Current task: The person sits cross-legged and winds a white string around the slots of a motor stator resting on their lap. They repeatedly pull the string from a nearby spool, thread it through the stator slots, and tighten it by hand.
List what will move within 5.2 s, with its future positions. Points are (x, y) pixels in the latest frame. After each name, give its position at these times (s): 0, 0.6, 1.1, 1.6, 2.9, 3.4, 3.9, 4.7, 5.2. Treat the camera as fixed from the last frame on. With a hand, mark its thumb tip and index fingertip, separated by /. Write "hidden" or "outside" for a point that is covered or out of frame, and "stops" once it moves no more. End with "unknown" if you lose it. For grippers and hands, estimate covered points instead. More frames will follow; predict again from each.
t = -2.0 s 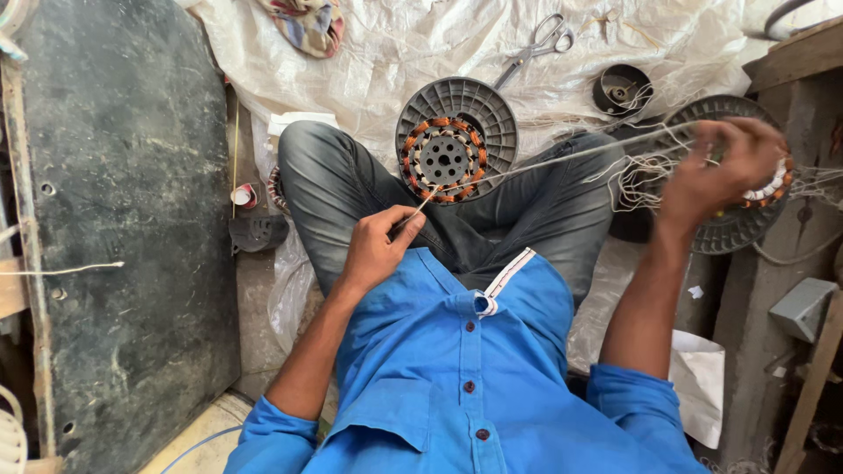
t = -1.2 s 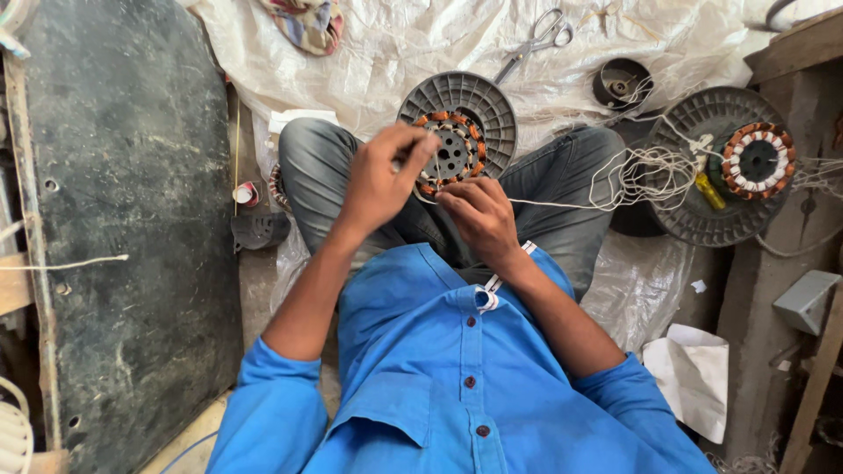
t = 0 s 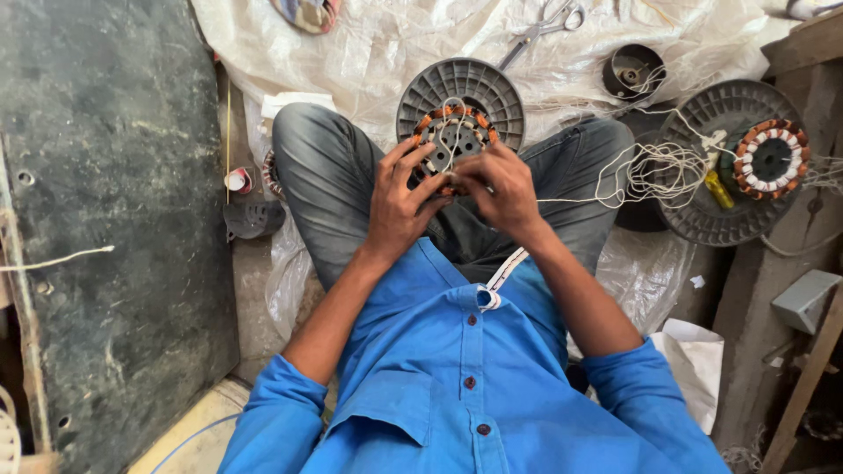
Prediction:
long white string: (586, 200) (590, 202) (600, 200) (602, 151) (599, 221) (625, 212) (628, 203) (613, 213) (479, 196)
left hand: (449, 201)/(447, 176) (450, 202)/(449, 176) (449, 205)/(454, 177) (444, 203)/(449, 175) (434, 199)/(441, 176) (464, 259)/(465, 247) (465, 259)/(465, 217) (429, 246)/(440, 233) (301, 193)/(275, 175)
right hand: (460, 179)/(462, 172) (457, 167)/(461, 157) (521, 150)/(528, 142) (759, 112)/(762, 108) (437, 254)/(431, 247) (495, 259)/(488, 254) (497, 237)/(495, 226) (469, 246)/(471, 235) (533, 211)/(537, 202)

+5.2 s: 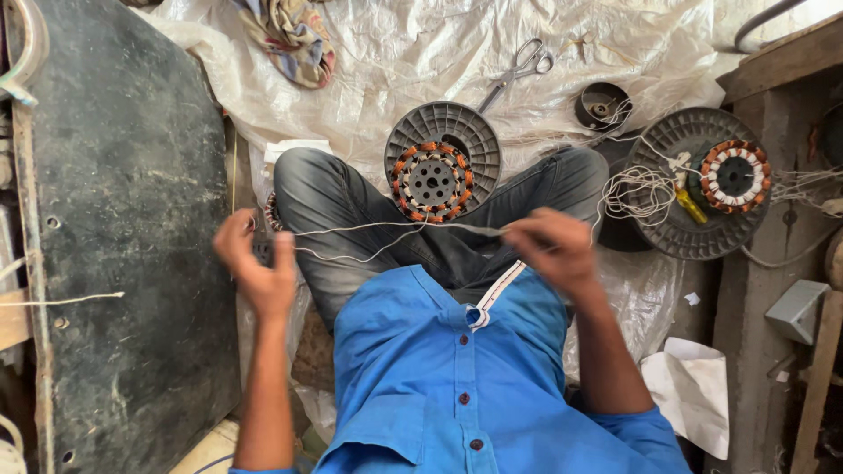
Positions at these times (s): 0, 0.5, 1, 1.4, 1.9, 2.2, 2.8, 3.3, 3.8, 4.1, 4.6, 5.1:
long white string: (454, 226) (389, 201) (428, 262) (411, 237) (408, 221) (438, 264) (438, 257) (421, 249) (371, 207) (313, 206) (344, 202) (318, 208)
left hand: (292, 233)/(269, 218) (266, 185)/(277, 191) (410, 276)/(415, 261) (340, 210)/(310, 179) (221, 149)/(208, 140) (421, 288)/(424, 260) (431, 274)/(427, 241) (394, 248)/(377, 206) (228, 176)/(235, 171) (445, 277)/(435, 234) (304, 196)/(306, 191) (459, 254)/(456, 241)
right hand: (505, 238)/(508, 230) (496, 234)/(497, 226) (440, 270)/(441, 264) (469, 259)/(469, 251) (481, 253)/(482, 244) (453, 269)/(452, 256) (451, 269)/(448, 257) (455, 267)/(455, 256) (507, 240)/(508, 232) (461, 273)/(463, 265) (503, 243)/(502, 233) (471, 257)/(469, 245)

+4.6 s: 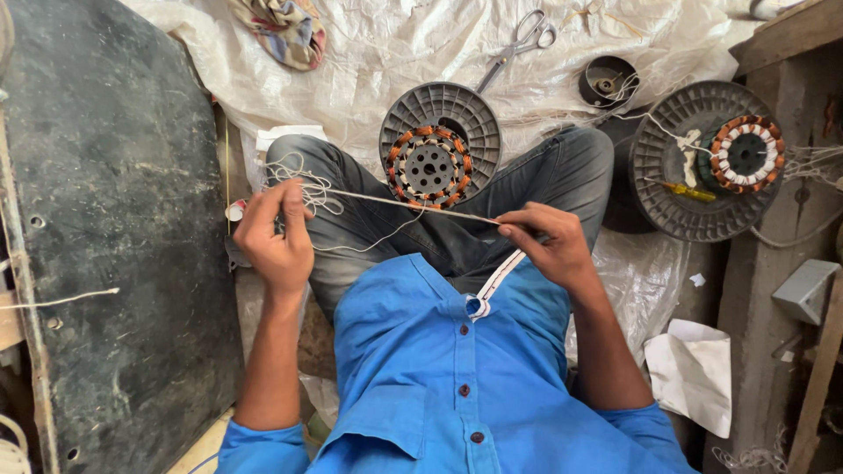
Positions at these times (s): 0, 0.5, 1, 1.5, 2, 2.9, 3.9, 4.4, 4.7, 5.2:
long white string: (336, 192) (308, 199) (299, 197) (298, 193) stops
left hand: (293, 187)/(295, 181) (456, 244)/(453, 231) (437, 270)/(430, 258) (416, 244)/(414, 225) (432, 236)/(437, 222) (420, 222)/(419, 222) (422, 228)/(418, 221) (409, 219)/(407, 213) (408, 214)/(405, 195) (433, 225)/(427, 216)
right hand: (504, 231)/(502, 220) (470, 247)/(468, 234) (490, 226)/(493, 221) (448, 243)/(450, 232) (452, 220)/(456, 211) (450, 218)/(456, 210) (450, 181)/(453, 179) (437, 178)/(442, 174) (432, 181)/(435, 171) (419, 246)/(419, 223)

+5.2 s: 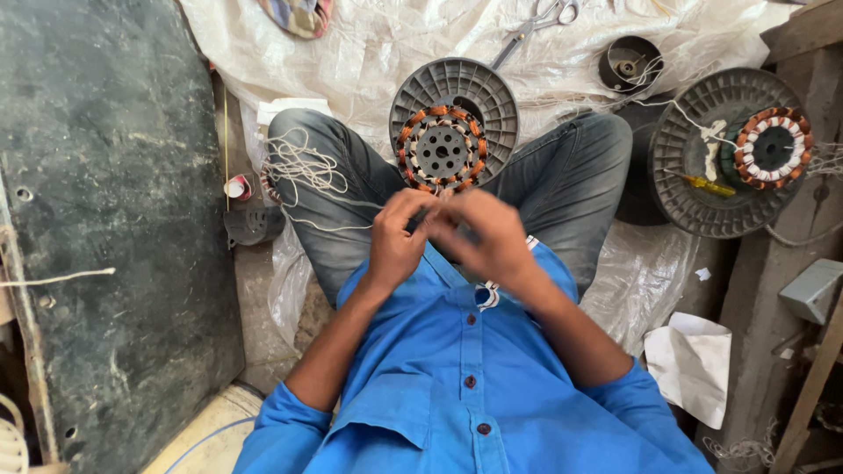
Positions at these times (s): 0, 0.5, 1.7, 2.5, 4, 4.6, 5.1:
long white string: (306, 170) (304, 183) (307, 176) (334, 194) (461, 182) (458, 186) (557, 175)
left hand: (445, 212)/(440, 202) (450, 291)/(453, 291) (433, 203)/(434, 199) (429, 196)/(427, 191) (420, 195)/(416, 195) (425, 192)/(423, 187) (407, 191)/(398, 190)
right hand: (431, 234)/(433, 210) (464, 249)/(445, 230) (493, 179)/(499, 171) (493, 190)/(502, 180) (540, 173)/(550, 168) (482, 195)/(491, 183) (723, 139)/(729, 141)

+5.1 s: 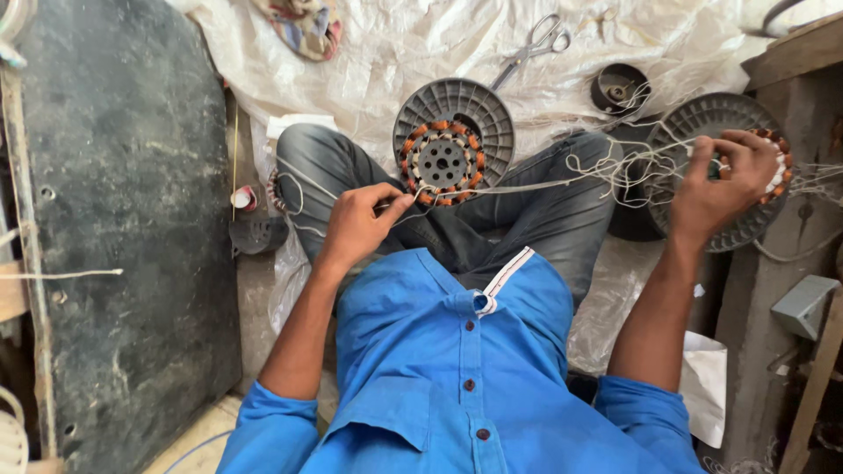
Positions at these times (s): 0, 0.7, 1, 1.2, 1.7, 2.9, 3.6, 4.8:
long white string: (553, 184) (590, 172) (589, 174) (607, 175) (537, 192) (610, 178) (616, 174) (619, 170)
left hand: (410, 197)/(400, 196) (420, 191)/(418, 187) (410, 203)/(402, 199) (425, 199)/(420, 196) (413, 202)/(411, 200) (396, 211)/(403, 201) (423, 196)/(431, 186) (431, 206)/(437, 188)
right hand: (709, 153)/(714, 155) (511, 206)/(524, 209) (665, 151)/(687, 139) (517, 200)/(527, 172) (549, 168)/(554, 163) (518, 179)/(532, 177) (478, 202)/(484, 190) (452, 200)/(457, 194)

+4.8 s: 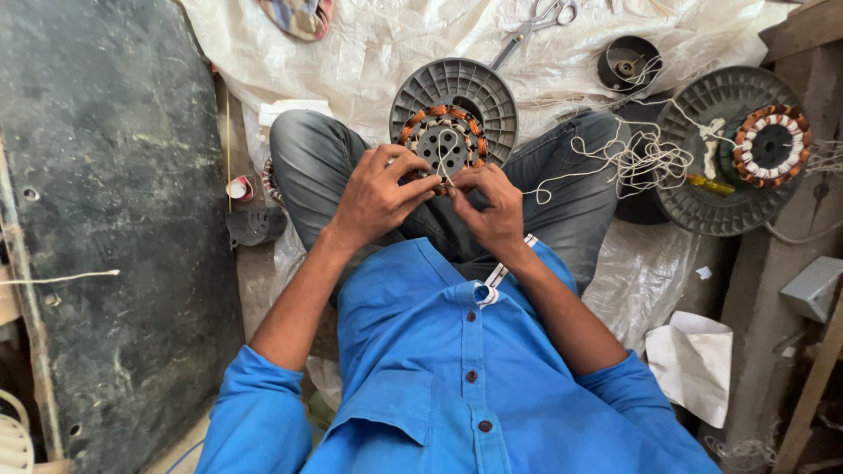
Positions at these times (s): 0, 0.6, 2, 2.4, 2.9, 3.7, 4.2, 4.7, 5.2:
long white string: (626, 161) (620, 160) (621, 163) (616, 155) (624, 164) (631, 167) (640, 170) (634, 168) (631, 166)
left hand: (430, 199)/(436, 180) (428, 196)/(430, 178) (435, 204)/(433, 176) (431, 203)/(429, 176) (435, 203)/(432, 175) (433, 202)/(433, 177) (441, 246)/(457, 234) (451, 230)/(448, 208) (438, 208)/(437, 212)
right hand: (452, 192)/(456, 186) (441, 202)/(444, 193) (487, 180)/(504, 158) (688, 118)/(676, 109) (477, 195)/(494, 174) (432, 242)/(423, 238) (546, 173)/(555, 159) (473, 225)/(471, 213) (460, 217)/(464, 206)

